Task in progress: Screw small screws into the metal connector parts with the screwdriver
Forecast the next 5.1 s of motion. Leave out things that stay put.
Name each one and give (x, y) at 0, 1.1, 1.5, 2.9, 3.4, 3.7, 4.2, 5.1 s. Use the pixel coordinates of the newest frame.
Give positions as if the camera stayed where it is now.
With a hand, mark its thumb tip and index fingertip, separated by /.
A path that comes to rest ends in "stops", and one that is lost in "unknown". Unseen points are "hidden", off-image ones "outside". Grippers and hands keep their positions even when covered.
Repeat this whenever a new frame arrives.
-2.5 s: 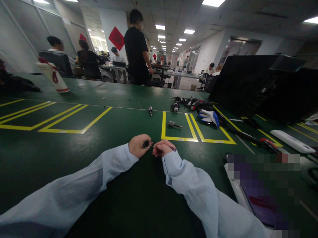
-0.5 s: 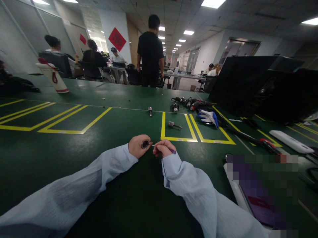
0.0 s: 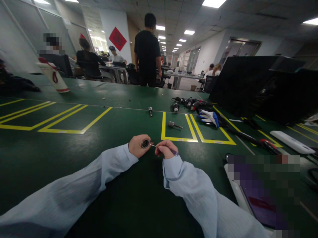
left hand: (152, 143)/(148, 145) (152, 144)/(149, 147) (152, 144)/(148, 146) (151, 144)/(147, 145) (150, 149)/(149, 148) (150, 150)/(148, 150) (149, 146)/(146, 146) (150, 145)/(146, 146)

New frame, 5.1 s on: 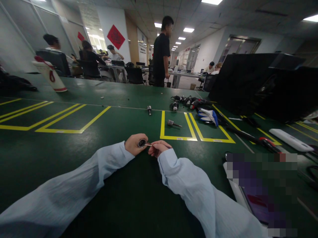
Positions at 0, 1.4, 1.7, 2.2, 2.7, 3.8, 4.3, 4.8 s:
right hand: (154, 146)/(152, 146) (152, 147)/(150, 148) (150, 148)/(149, 149) (153, 146)/(153, 145) (151, 147)/(150, 146) (160, 148)/(158, 149) (158, 149)/(156, 150) (160, 148)/(158, 147)

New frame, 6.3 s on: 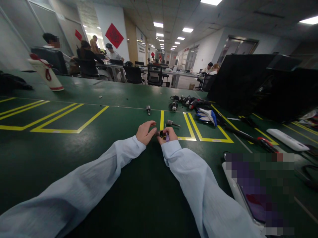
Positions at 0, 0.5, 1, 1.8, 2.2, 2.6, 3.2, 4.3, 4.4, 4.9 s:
purple-handled screwdriver: (167, 137) (170, 136) (170, 135) (168, 138) (163, 139) (159, 149) (159, 149) (157, 150) (158, 147) (158, 147)
metal connector with black tail: (148, 110) (148, 110) (149, 115) (133, 152) (135, 144) (138, 142) (140, 147) stops
left hand: (154, 128)/(155, 123) (152, 115)/(151, 111) (146, 119)/(146, 121) (138, 156)/(139, 146) (139, 147)/(139, 142) (146, 143)/(141, 143) (145, 147)/(145, 148) stops
right hand: (158, 137)/(164, 134) (165, 138)/(168, 133) (165, 136)/(169, 134) (165, 138)/(166, 135) (162, 131)/(157, 139) (151, 144)/(149, 148) stops

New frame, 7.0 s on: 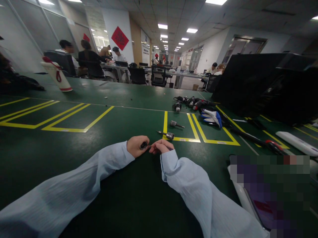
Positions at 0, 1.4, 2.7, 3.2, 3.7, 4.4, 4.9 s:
purple-handled screwdriver: (161, 147) (158, 151) (164, 145) (183, 138) (182, 127) (183, 129) (164, 163)
metal connector with black tail: (144, 145) (142, 143) (143, 141) (163, 144) (174, 146) (172, 145) (172, 145)
metal connector with black tail: (175, 124) (175, 124) (175, 124) (175, 124) (176, 124) (175, 120) (150, 156)
left hand: (149, 146)/(147, 147) (148, 145)/(145, 145) (144, 141)/(147, 144) (165, 147)/(166, 144) (180, 158)/(179, 143) (168, 139)/(167, 130) (152, 162)/(155, 150)
right hand: (155, 144)/(152, 147) (150, 147)/(146, 150) (163, 142)/(161, 144) (182, 133)/(182, 138) (180, 127)/(178, 125) (177, 125)/(179, 128) (158, 161)/(157, 165)

